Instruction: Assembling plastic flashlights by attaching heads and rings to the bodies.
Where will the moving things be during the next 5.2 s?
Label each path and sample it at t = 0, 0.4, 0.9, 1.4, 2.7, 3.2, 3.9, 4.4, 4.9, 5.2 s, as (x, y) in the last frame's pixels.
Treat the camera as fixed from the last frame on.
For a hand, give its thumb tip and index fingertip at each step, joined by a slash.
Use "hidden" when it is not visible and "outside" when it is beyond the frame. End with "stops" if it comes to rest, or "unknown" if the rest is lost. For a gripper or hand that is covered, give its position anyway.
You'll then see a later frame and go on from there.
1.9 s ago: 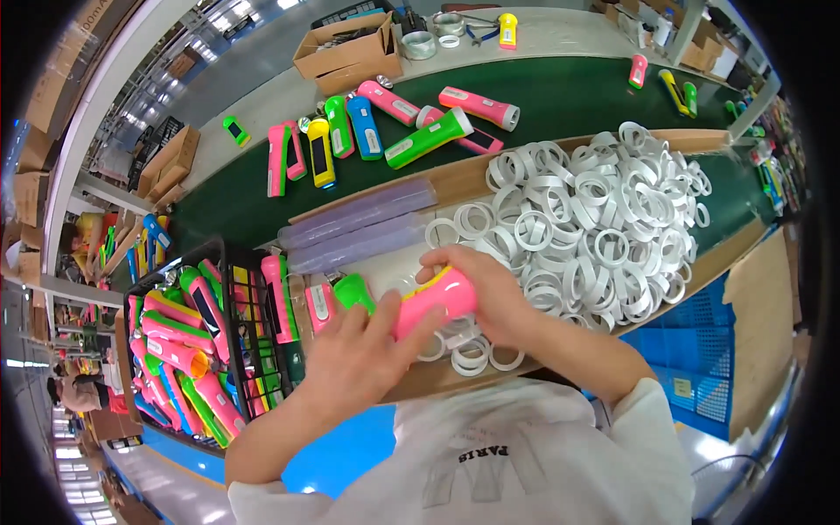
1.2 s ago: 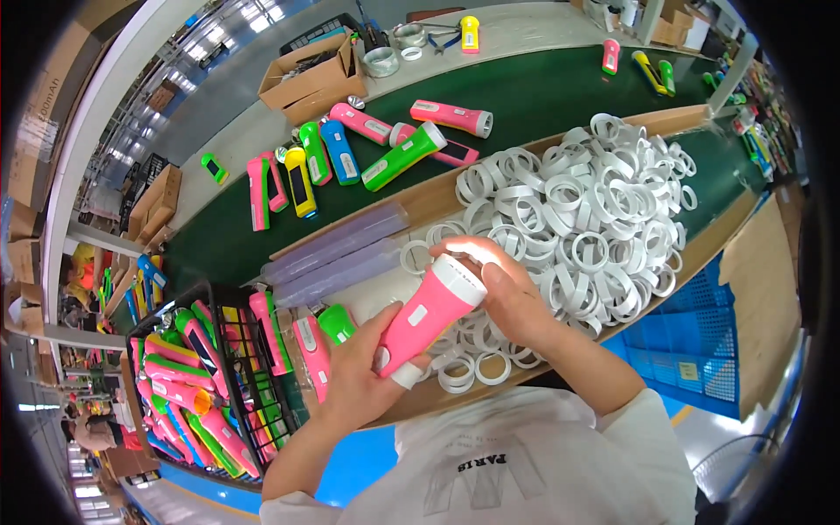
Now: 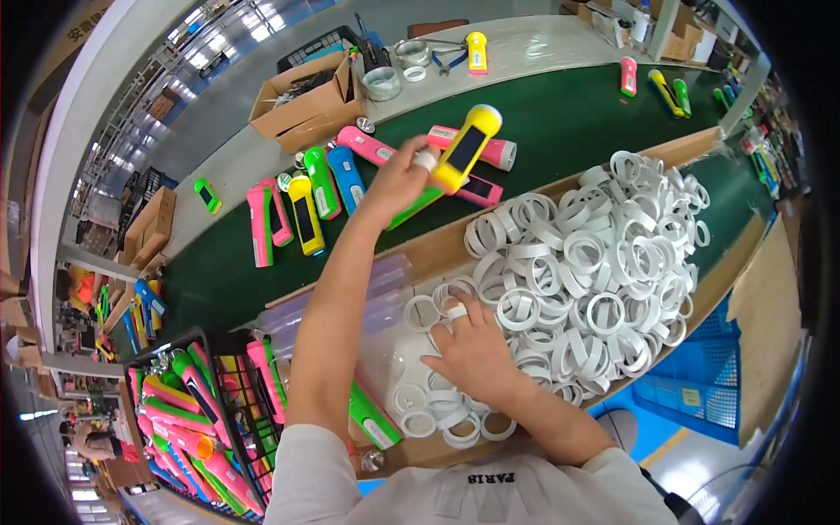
pink and yellow flashlight: (465, 150) (548, 108) stops
pink flashlight with green back: (367, 146) (357, 148) (288, 222) (288, 266) (336, 329) (336, 368) (391, 372) (414, 336) (422, 387) (442, 356)
green and blue flashlight: hidden hidden (262, 239) (296, 251) stops
blue and yellow flashlight: (348, 180) (348, 180) (232, 262) (257, 278) stops
green and pink flashlight body: (322, 182) (322, 182) (212, 256) (215, 287) stops
pink and green flashlight body: hidden hidden (242, 234) (271, 234) stops
pink and green flashlight body: (260, 226) (260, 226) (191, 295) hidden hidden hidden hidden hidden hidden hidden
white plastic ring: (484, 115) (562, 91) stops
white plastic ring: hidden hidden (435, 309) (438, 307) (430, 304) (421, 319) (447, 326) (460, 305) (481, 361) (496, 329)
left hand: (436, 155)/(429, 143) (389, 161)/(377, 159) (288, 267)/(294, 241) (374, 318)/(392, 303) (314, 377)/(296, 332) (318, 406)/(299, 366) (373, 413)/(381, 377) (385, 383)/(388, 342) (414, 425)/(407, 371) (423, 395)/(425, 359)
right hand: (429, 357)/(441, 330) (434, 363)/(449, 343) (438, 335)/(423, 318) (441, 340)/(441, 330) (434, 344)/(441, 268) (431, 357)/(425, 313) (427, 323)/(414, 306) (457, 273)/(427, 296) (485, 371)/(443, 327) (475, 288)/(445, 317)

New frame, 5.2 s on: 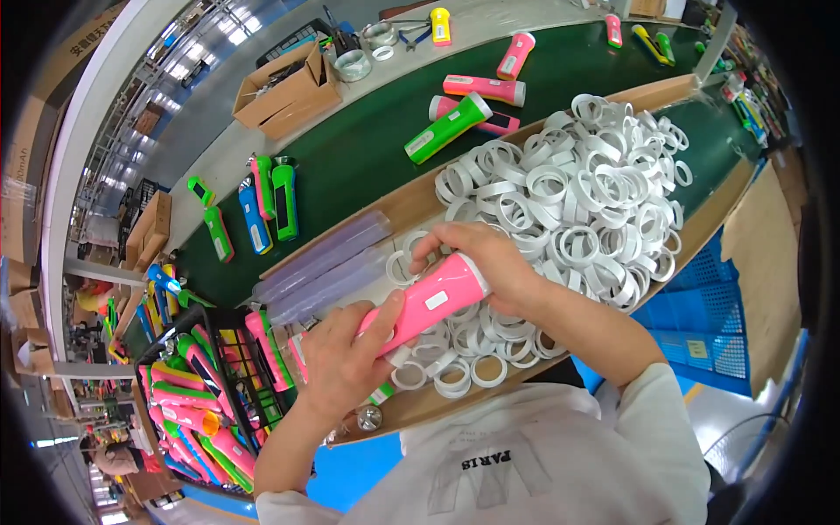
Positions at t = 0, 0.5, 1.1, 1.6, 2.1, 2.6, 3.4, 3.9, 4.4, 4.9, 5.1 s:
pink flashlight with green back: (423, 302) (387, 320) (422, 386) (409, 314) (330, 168) (369, 164) stops
green flashlight with pink back: (379, 391) (379, 391) (379, 391) (379, 391) (379, 391) (379, 391) (324, 360) (333, 364) (363, 389) (394, 332) (393, 377)
white plastic ring: (474, 273) (406, 259) (428, 325) (418, 269) (340, 139) (377, 129) stops
white plastic ring: hidden hidden hidden hidden hidden (406, 260) (402, 278) (395, 296) (432, 341) (444, 298) hidden
left hand: (405, 338)/(399, 295) (347, 322)/(406, 332) (433, 438)/(467, 384) (434, 359)/(421, 320) (343, 198)/(321, 159) (351, 268)/(360, 253) (363, 397)/(347, 369) (338, 428)/(337, 387) (355, 425)/(342, 375) (364, 373)/(393, 342) (388, 407)/(390, 370)
right hand: (442, 227)/(419, 259) (438, 245)/(407, 235) (464, 313)/(448, 312) (456, 246)/(432, 243) (398, 302)/(408, 279) (410, 291)/(405, 273) (411, 311)/(403, 254) (407, 327)/(396, 255) (438, 378)/(399, 307) (423, 259)/(402, 281) (449, 344)/(398, 314)

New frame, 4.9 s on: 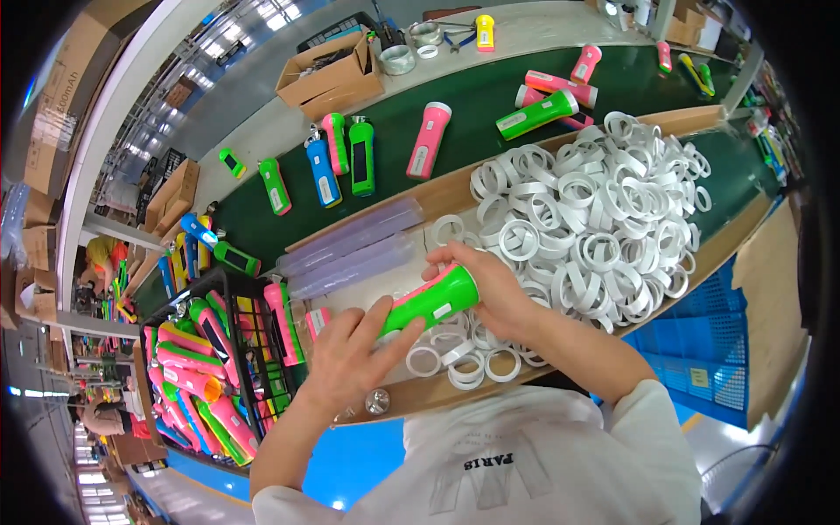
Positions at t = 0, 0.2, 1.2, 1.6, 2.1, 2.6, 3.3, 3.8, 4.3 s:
green flashlight with pink back: (423, 306) (425, 341) (462, 298) (468, 285) (462, 272) (478, 292) (460, 278) (419, 376) (465, 316)
white plastic ring: (470, 282) hidden hidden hidden hidden (521, 285) (489, 246) (491, 264) (494, 283)
left hand: (381, 350)/(417, 320) (404, 384)/(414, 343) (411, 347)/(452, 315) (411, 340)/(454, 303) (417, 323)/(450, 289) (421, 341)/(460, 313) (426, 328)/(429, 290) (410, 407)/(427, 361) (437, 353)/(416, 313)
right hand: (454, 241)/(430, 262) (480, 316)/(429, 287) (470, 238)/(452, 267) (487, 227)/(466, 256) (488, 216)/(464, 238) (490, 236)/(463, 261) (484, 215)/(454, 234) (468, 406)/(434, 379) (489, 244)/(455, 247)

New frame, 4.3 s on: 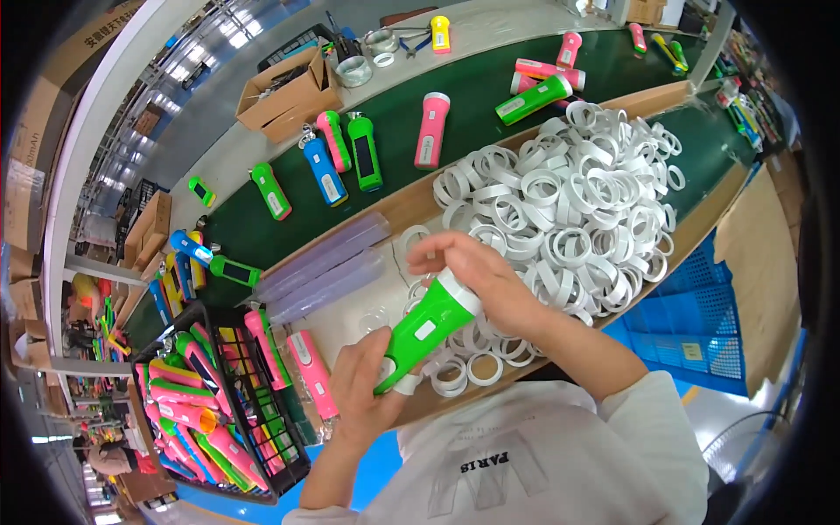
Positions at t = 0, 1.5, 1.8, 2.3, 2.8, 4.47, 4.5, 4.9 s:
green flashlight with pink back: (425, 331) (468, 375) (452, 339) (478, 390) (468, 356) (454, 359) (453, 358) (434, 347)
white plastic ring: (459, 291) (478, 317) (472, 297) (486, 331) (493, 319) (470, 322) (470, 319) (444, 284)
left hand: (414, 364)/(386, 328) (491, 432)/(490, 380) (456, 366)/(433, 329) (476, 448)/(513, 404) (469, 384)/(454, 343) (470, 399)/(452, 356) (471, 398)/(453, 355) (395, 361)/(453, 341)
right hand: (447, 255)/(417, 260) (499, 317)/(491, 306) (468, 307)/(476, 284) (517, 335)/(488, 317) (488, 336)/(495, 305) (475, 329)/(483, 314) (474, 323)/(481, 309) (460, 312)/(442, 281)

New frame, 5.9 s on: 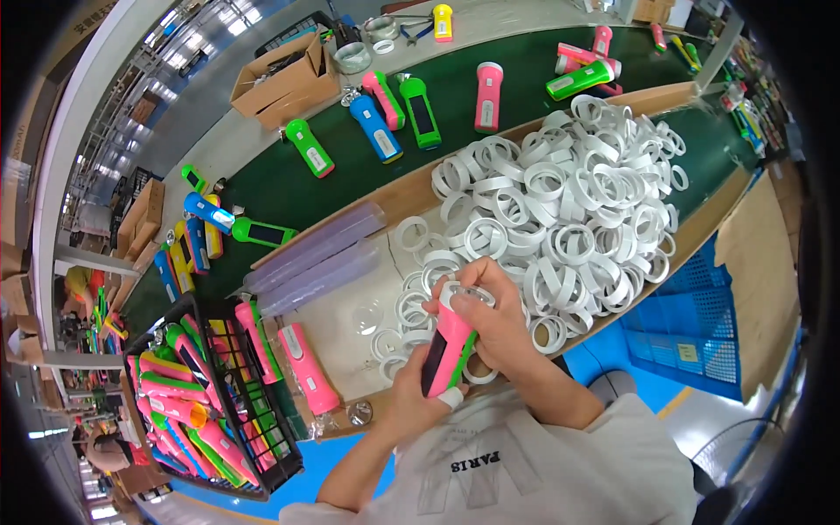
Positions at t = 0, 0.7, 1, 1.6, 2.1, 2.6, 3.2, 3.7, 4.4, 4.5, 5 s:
green flashlight with pink back: (449, 345) (508, 89) stops
green and blue flashlight: (420, 112) (434, 109) (404, 116) (290, 182) (290, 182) (297, 182) (317, 252) (328, 332) (369, 368) (380, 387) (395, 330)
blue and yellow flashlight: (375, 129) (375, 129) (354, 130) (267, 195) stops
pink and green flashlight body: (383, 100) (383, 100) (364, 94) (269, 164) stops
white plastic ring: (466, 298) (506, 61) stops
white plastic ring: hidden hidden hidden (422, 280) (419, 260) (411, 264) (424, 243) (408, 271) (450, 334) (461, 362) (449, 303)
left hand: (466, 387)/(443, 346) (444, 105)/(427, 94) (417, 119)/(409, 90) (350, 205)/(356, 181) (366, 216)/(372, 205) (312, 206)/(291, 189) (283, 313)/(281, 262) (299, 379)/(291, 341) (353, 416)/(339, 359) (365, 429)/(361, 362) (374, 370)/(375, 329)
right hand: (455, 302)/(466, 287) (419, 318)/(427, 290) (428, 314)/(427, 290) (416, 313)/(425, 274) (413, 286)/(419, 256) (407, 293)/(404, 233) (416, 270)/(438, 206) (411, 304)/(408, 258) (423, 382)/(398, 313) (428, 403)/(400, 344) (427, 258)/(397, 280)

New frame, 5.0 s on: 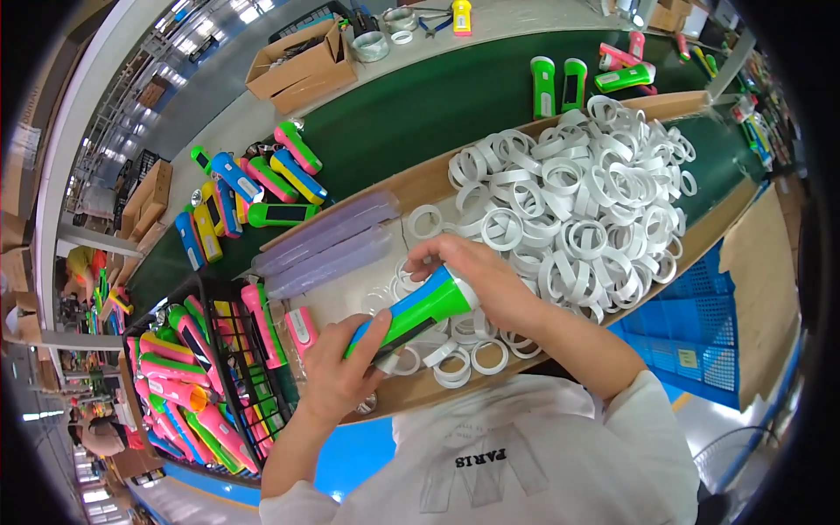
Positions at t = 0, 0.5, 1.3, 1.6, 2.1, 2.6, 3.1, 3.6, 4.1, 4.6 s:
green and blue flashlight: (411, 312) (392, 432) (426, 362) (427, 326) (438, 309) (448, 298) (453, 329) (449, 328) (470, 369) (416, 306)
white plastic ring: (463, 289) hidden hidden hidden hidden (482, 267) (467, 283) (475, 281) (487, 309) (426, 244)
left hand: (383, 355)/(388, 312) (403, 456)/(424, 393) (426, 412)/(420, 343) (395, 375)/(409, 313) (408, 357)/(429, 307) (414, 346)/(433, 297) (466, 382)/(463, 351) (455, 358)/(442, 325) (465, 430)/(500, 387) (389, 340)/(431, 321)
right hand: (445, 241)/(413, 263) (469, 469)/(439, 447) (452, 317)/(432, 311) (439, 268)/(436, 281) (462, 244)/(443, 270) (466, 228)/(452, 265) (472, 281)/(465, 263) (462, 289)/(473, 273) (515, 304)/(496, 295) (486, 230)/(449, 232)

